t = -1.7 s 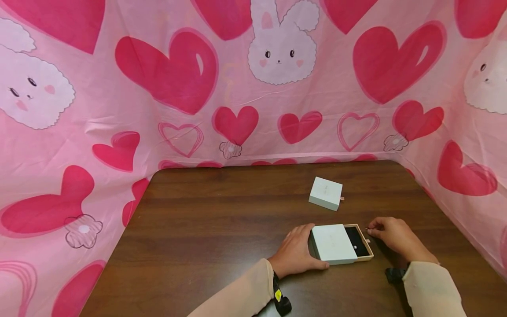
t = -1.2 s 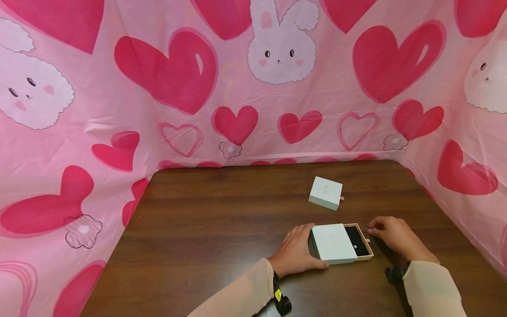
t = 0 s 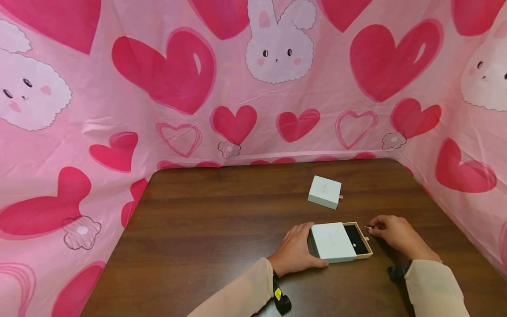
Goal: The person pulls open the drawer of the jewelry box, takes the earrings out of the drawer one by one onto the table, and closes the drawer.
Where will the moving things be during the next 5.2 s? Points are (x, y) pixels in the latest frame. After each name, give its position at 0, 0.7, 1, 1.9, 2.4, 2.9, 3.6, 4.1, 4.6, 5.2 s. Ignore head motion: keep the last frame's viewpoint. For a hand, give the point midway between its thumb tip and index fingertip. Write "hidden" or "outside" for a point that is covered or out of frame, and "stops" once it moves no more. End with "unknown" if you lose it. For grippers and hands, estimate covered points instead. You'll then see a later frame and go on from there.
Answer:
right hand: (373, 233) (375, 234) (374, 231) (371, 229) (368, 232) (366, 235) (364, 239) (364, 240) (362, 243) (360, 244)

